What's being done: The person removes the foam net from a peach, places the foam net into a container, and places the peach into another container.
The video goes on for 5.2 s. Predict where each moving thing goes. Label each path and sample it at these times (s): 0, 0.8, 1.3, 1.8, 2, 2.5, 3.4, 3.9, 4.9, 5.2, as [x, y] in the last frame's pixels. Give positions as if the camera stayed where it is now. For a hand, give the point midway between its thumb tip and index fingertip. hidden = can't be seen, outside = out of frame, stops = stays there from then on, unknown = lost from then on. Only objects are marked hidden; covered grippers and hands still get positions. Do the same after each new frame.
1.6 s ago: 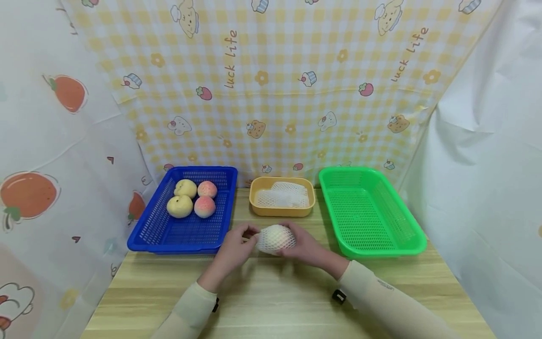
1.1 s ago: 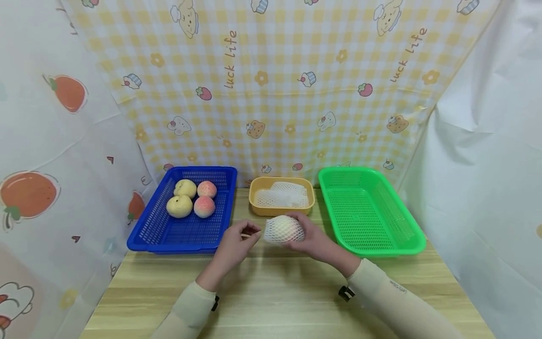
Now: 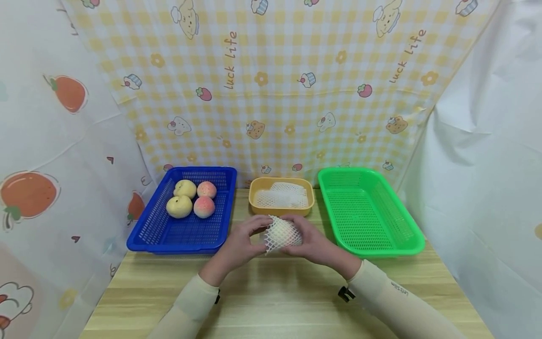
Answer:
pale yellow and pink peach: [281, 234] [271, 233] [265, 231] [259, 228] [256, 226] [253, 226] [251, 228] [252, 232] [248, 232] [248, 231]
white foam net: [281, 234] [281, 233] [277, 229] [276, 225] [275, 221] [274, 191] [263, 169] [260, 177] [265, 194] [265, 194]
left hand: [269, 236] [269, 232] [264, 229] [261, 225] [260, 223] [255, 222] [254, 224] [255, 227] [250, 227] [250, 227]
right hand: [277, 236] [275, 234] [275, 234] [285, 232] [288, 221] [286, 188] [274, 168] [269, 174] [266, 202] unknown

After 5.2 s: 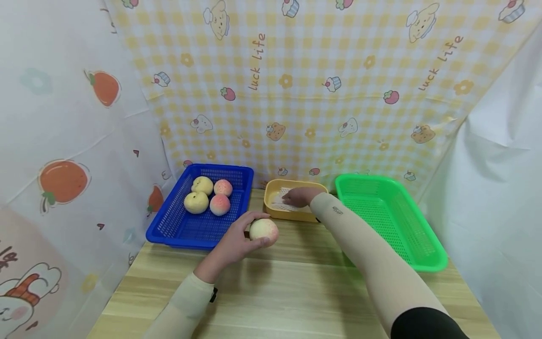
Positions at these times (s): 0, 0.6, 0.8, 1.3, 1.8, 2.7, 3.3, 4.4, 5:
pale yellow and pink peach: [264, 233] [262, 232] [260, 232] [261, 231] [262, 230] [266, 227] [266, 229] [224, 209] [197, 204]
white foam net: [283, 197] [283, 196] [282, 196] [284, 194] [294, 193] stops
left hand: [267, 229] [265, 229] [264, 228] [264, 227] [265, 226] [270, 224] [270, 226] [225, 205] [199, 200]

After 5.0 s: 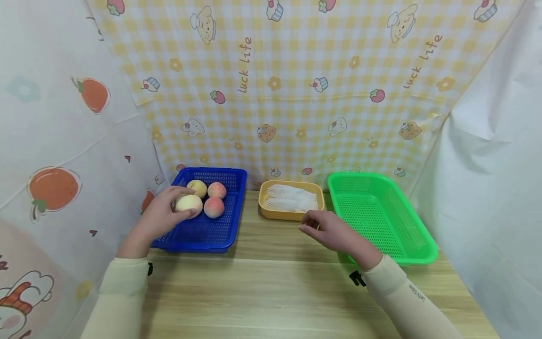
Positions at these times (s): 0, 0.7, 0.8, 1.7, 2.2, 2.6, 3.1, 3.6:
pale yellow and pink peach: [189, 206] [186, 217] [186, 217] [184, 223] stops
left hand: [191, 202] [191, 213] [190, 214] [184, 223] [185, 224] [182, 220] [183, 219] [183, 206]

